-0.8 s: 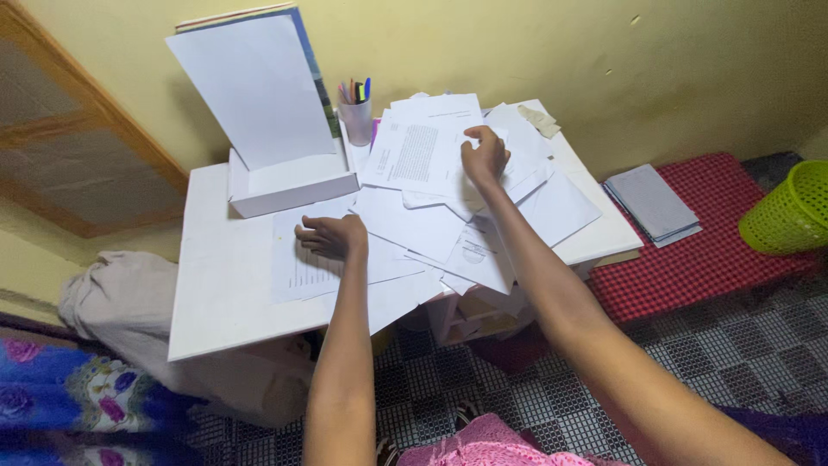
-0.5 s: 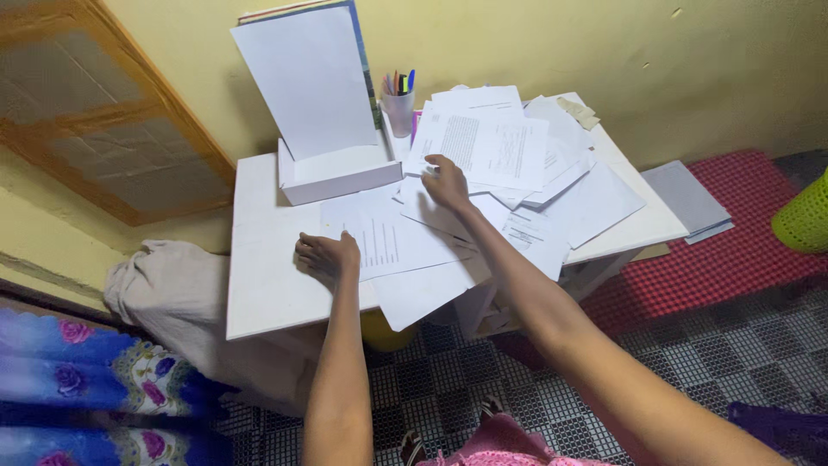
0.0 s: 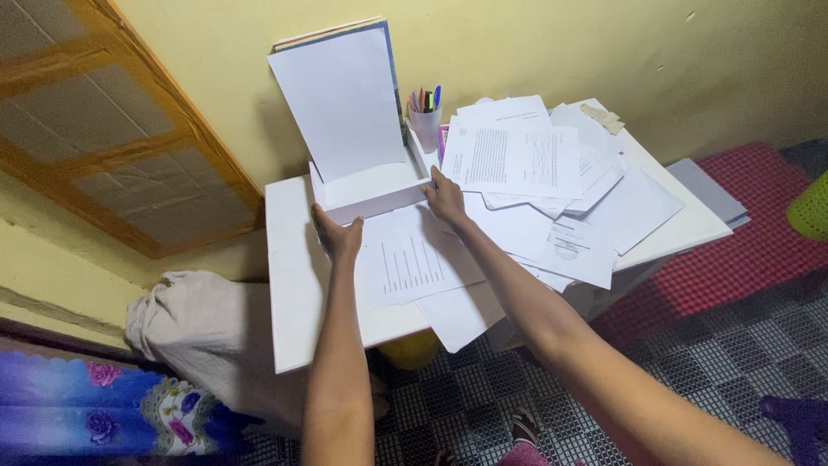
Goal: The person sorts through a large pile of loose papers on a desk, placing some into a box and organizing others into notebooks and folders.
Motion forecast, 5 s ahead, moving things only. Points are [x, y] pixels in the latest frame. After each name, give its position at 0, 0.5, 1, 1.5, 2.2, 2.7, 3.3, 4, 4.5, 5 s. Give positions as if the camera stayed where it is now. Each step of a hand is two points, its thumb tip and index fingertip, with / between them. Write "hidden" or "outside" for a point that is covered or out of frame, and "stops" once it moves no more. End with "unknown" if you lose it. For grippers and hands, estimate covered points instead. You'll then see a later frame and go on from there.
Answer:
bunch of printed white paper sheets: [417, 263] [417, 263] [417, 263] [421, 258] [403, 246] [426, 245] [434, 207] [542, 89] [494, 161] [488, 167]
left hand: [361, 218]/[310, 204] [358, 222]/[312, 202] [373, 238]/[340, 235] [401, 250]/[364, 238] [469, 302]/[436, 241] [468, 278]/[456, 251] [438, 224]/[407, 212] [450, 197]/[429, 194] [413, 182]/[438, 183] [409, 163]/[450, 155]
right hand: [417, 186]/[432, 160] [426, 176]/[428, 161] [439, 183]/[443, 179] [435, 207]/[437, 201] [466, 298]/[438, 241] [486, 283]/[464, 242] [483, 216]/[474, 206] [610, 114]/[596, 113] [528, 186]/[526, 179] [531, 184]/[535, 172]

